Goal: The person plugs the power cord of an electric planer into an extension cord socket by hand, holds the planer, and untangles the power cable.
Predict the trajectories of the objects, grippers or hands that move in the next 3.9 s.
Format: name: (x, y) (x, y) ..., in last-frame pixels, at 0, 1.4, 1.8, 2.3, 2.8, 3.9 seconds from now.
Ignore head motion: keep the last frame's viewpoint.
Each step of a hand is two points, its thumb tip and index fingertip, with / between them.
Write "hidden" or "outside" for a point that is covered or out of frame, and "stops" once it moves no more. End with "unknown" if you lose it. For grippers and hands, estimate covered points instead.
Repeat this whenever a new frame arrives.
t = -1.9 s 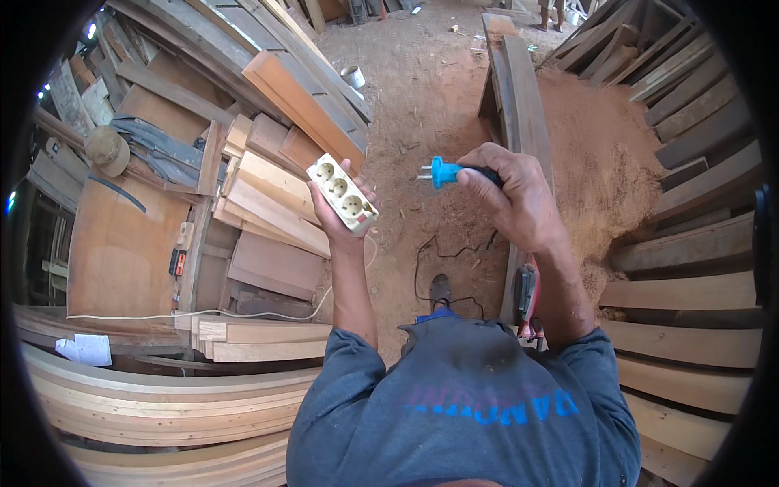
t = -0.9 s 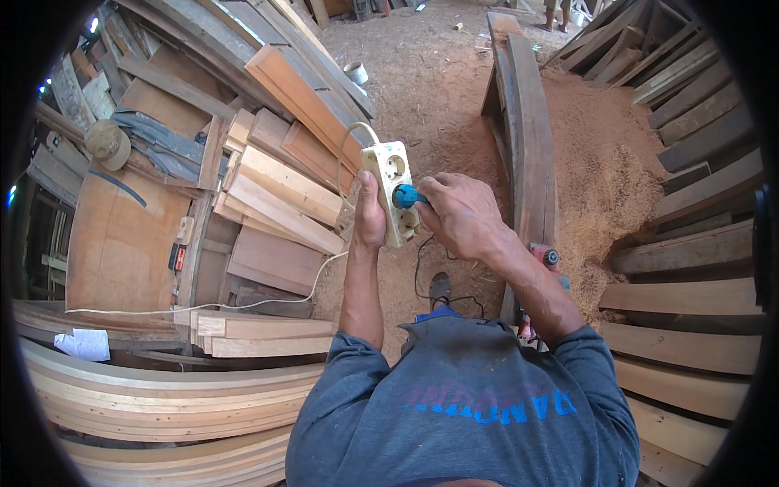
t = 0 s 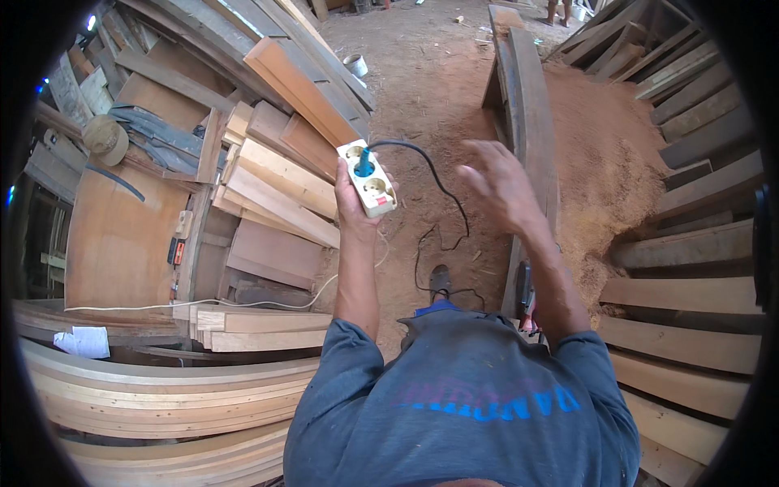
white three-socket power strip: (368, 178) (328, 176) (300, 171) (302, 184) (316, 195) (322, 191)
black power cord with blue plug: (428, 164) (414, 179) (399, 198) (407, 200) (385, 245) (408, 224)
red and grey electric planer: (528, 290) (539, 284) (545, 283) stops
left hand: (340, 159)/(374, 154) (297, 178)/(328, 145) (293, 176)/(298, 150) (276, 183)/(296, 157) (317, 179)/(319, 172) (301, 182)/(325, 174)
right hand: (466, 171)/(472, 147) (556, 278)/(547, 279) (568, 269)/(557, 275) (577, 265)/(569, 274) (567, 266)/(560, 278) (570, 264)/(563, 275)

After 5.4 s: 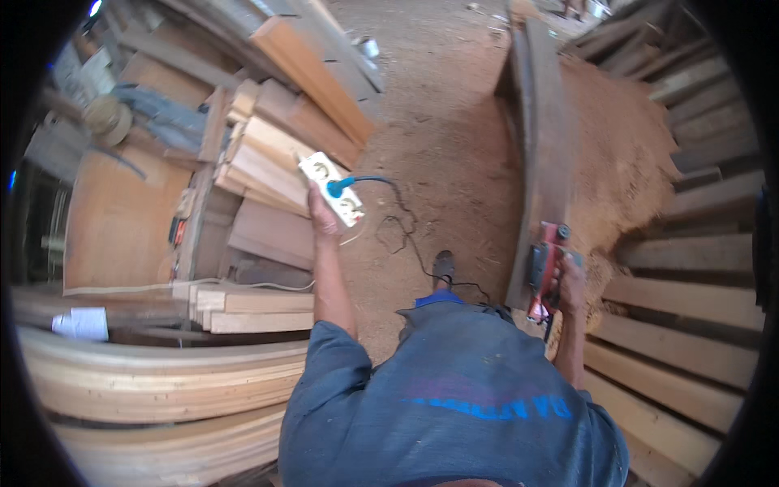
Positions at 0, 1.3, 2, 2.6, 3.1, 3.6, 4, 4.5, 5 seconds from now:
white three-socket power strip: (331, 189) (367, 197) (385, 166) (385, 200) (294, 96) (367, 218) (382, 199) (417, 164) (417, 164)
black power cord with blue plug: (408, 215) (430, 211) (445, 184) (450, 217) (415, 187) (413, 253) (430, 228) (435, 207) (432, 216)
red and grey electric planer: (548, 268) (528, 267) (538, 172) (532, 227) (528, 293) (527, 267) (536, 234) (538, 199) (536, 208)
left hand: (303, 186)/(324, 175) (352, 183)/(368, 180) (368, 145)/(391, 142) (369, 182)/(390, 179) (320, 111)/(304, 81) (382, 215)/(374, 202) (386, 192)/(381, 188) (437, 227)/(434, 215) (492, 314)/(495, 301)
right hand: (566, 252)/(559, 262) (531, 272)/(525, 278) (549, 160)/(542, 175) (539, 224)/(534, 234) (537, 292)/(529, 302) (543, 259)/(534, 264) (556, 227)/(546, 234) (555, 194)/(546, 202) (554, 197)/(542, 198)

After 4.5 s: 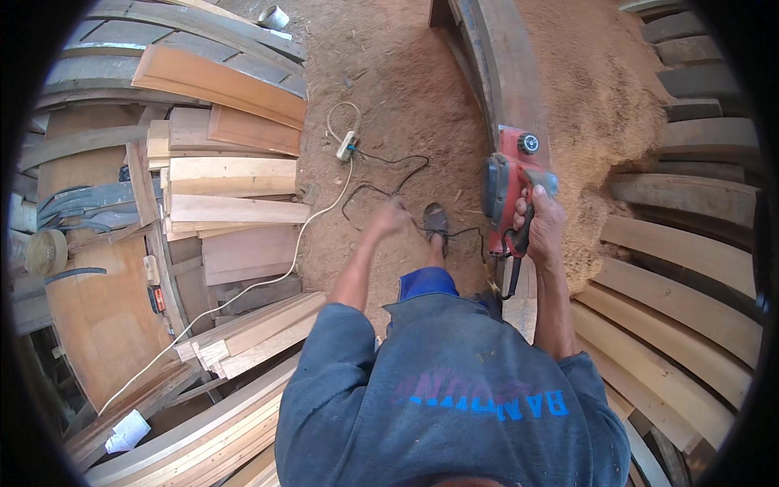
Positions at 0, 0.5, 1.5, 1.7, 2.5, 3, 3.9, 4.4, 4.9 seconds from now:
white three-socket power strip: (347, 146) (347, 146) (347, 146) (347, 146) (347, 146) (347, 146) (347, 146) (347, 207) (307, 193)
black power cord with blue plug: (392, 194) (391, 201) (313, 248) (130, 248) (379, 242) (400, 233) (379, 255) (246, 271) (293, 263)
red and grey electric planer: (512, 189) (510, 200) (542, 239) (528, 230) (526, 241) (536, 255) (536, 255) (536, 255) (525, 254)
left hand: (399, 217)/(394, 201) (481, 292)/(483, 274) (206, 225)/(212, 208) (71, 391)/(64, 391) (391, 326)/(389, 329) (384, 249)/(385, 241) (291, 204)/(326, 182) (32, 288)/(26, 269) (218, 233)/(229, 227)
right hand: (534, 183)/(522, 192) (532, 187)/(516, 184) (563, 219)/(549, 219) (550, 211)/(535, 210) (545, 229)/(536, 236) (512, 245)/(529, 218) (450, 332)/(457, 327) (442, 287)/(441, 279) (530, 248)/(537, 226)

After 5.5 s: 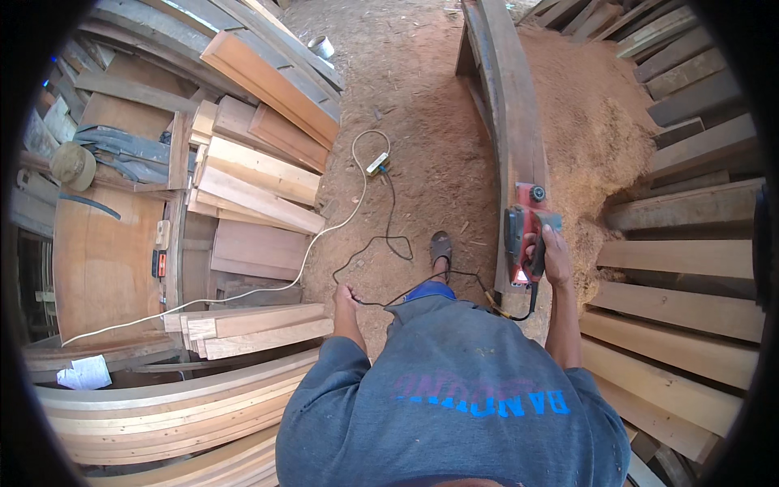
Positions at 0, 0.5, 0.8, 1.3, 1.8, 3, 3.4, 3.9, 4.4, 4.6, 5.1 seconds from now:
white three-socket power strip: (377, 163) (377, 163) (377, 163) (322, 123) (394, 151) (394, 151) (394, 151) (395, 147) (360, 145) (362, 166) (362, 166)
black power cord with blue plug: (351, 259) (358, 258) (356, 275) (379, 143) (368, 276) (425, 204) (455, 228) (395, 198) (353, 167) (341, 210) (347, 253)
left hand: (346, 282)/(346, 285) (356, 277)/(355, 281) (326, 258)/(331, 260) (200, 172)/(204, 163) (350, 249)/(349, 252) (429, 226)/(438, 225) (428, 213)/(465, 229) (323, 132)/(352, 131) (252, 178)/(257, 180) (288, 248)/(290, 246) (312, 228)/(314, 229)
right hand: (548, 225)/(536, 231) (547, 218)/(538, 229) (543, 219)/(534, 229) (549, 225)/(541, 235) (545, 223)/(535, 230) (519, 203)/(505, 211) (465, 237)/(457, 244) (473, 285)/(465, 288) (547, 205)/(547, 199) (558, 220)/(563, 213) (544, 228)/(536, 230)

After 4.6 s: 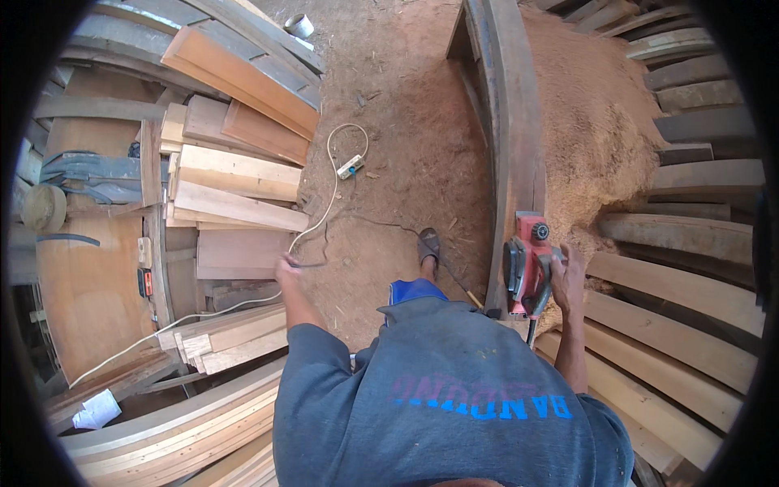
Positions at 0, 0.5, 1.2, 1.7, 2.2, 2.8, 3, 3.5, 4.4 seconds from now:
white three-socket power strip: (351, 167) (351, 167) (351, 167) (404, 188) (442, 260) (330, 118) (329, 128) stops
black power cord with blue plug: (331, 222) (340, 270) (363, 285) (440, 266) (435, 275) (331, 182) (391, 167) (391, 167) (430, 184)
red and grey electric planer: (529, 262) (524, 257) (520, 254) (524, 246) (524, 246) (524, 246) (527, 251) (525, 247) (522, 230)
left hand: (279, 257)/(281, 256) (303, 241)/(304, 242) (345, 256)/(350, 256) (448, 292)/(458, 285) (432, 232)/(444, 241) (279, 181)/(281, 181) (355, 254)/(354, 256) (392, 246)/(395, 252) (471, 320)/(474, 301)
right hand: (557, 256)/(562, 247) (542, 267)/(533, 265) (533, 262)/(526, 265) (472, 241)/(463, 242) (439, 302)/(440, 309) (483, 210)/(478, 200) (530, 217)/(532, 206) (538, 263)/(534, 260) (535, 234)/(526, 239)

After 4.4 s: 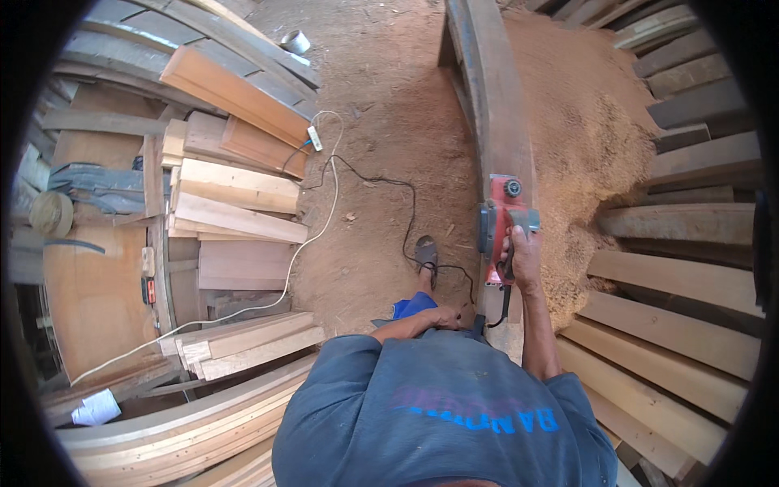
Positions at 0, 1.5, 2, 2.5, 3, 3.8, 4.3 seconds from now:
white three-socket power strip: (314, 139) (314, 139) (314, 139) (314, 139) (314, 139) (314, 139) (297, 158)
black power cord with blue plug: (411, 189) (330, 235) (353, 277) (364, 270) (384, 266) (362, 267) (372, 228)
red and grey electric planer: (506, 225) (514, 247) (509, 258) (502, 226) stops
left hand: (464, 324)/(466, 305) (303, 227)/(303, 224) (374, 340)/(370, 339) (381, 297)/(378, 304) (378, 257)/(374, 257) (309, 215)/(331, 212) (390, 295)/(387, 292)
right hand: (517, 227)/(508, 233) (526, 244)/(522, 254) (521, 262)/(514, 268) (513, 222)/(508, 228) (477, 236)/(484, 223) (436, 329)/(434, 331) (517, 247)/(528, 231)

